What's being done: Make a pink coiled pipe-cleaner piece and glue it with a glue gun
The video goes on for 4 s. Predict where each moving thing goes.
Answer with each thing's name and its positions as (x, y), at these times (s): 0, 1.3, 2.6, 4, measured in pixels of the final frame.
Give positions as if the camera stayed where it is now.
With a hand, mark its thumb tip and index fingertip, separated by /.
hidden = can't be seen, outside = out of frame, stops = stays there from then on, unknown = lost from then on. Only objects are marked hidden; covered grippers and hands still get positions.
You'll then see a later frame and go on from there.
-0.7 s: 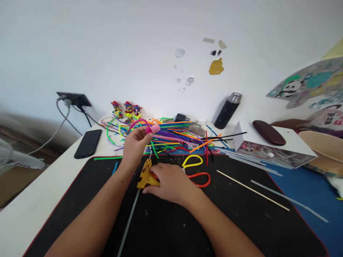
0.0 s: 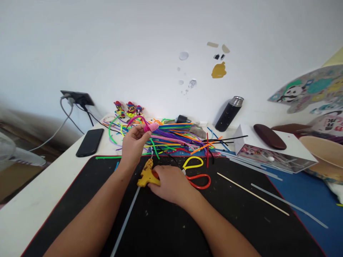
pink coiled pipe-cleaner piece: (145, 126) (159, 133) (164, 136) (163, 136)
yellow glue gun: (147, 176) (180, 145) (184, 144) (184, 144)
left hand: (152, 131)/(148, 127) (156, 137)/(156, 131) (157, 139)/(160, 133) (158, 138)/(160, 133)
right hand: (149, 185)/(154, 176) (172, 145)/(171, 153) (175, 145)/(178, 167) (175, 145)/(179, 167)

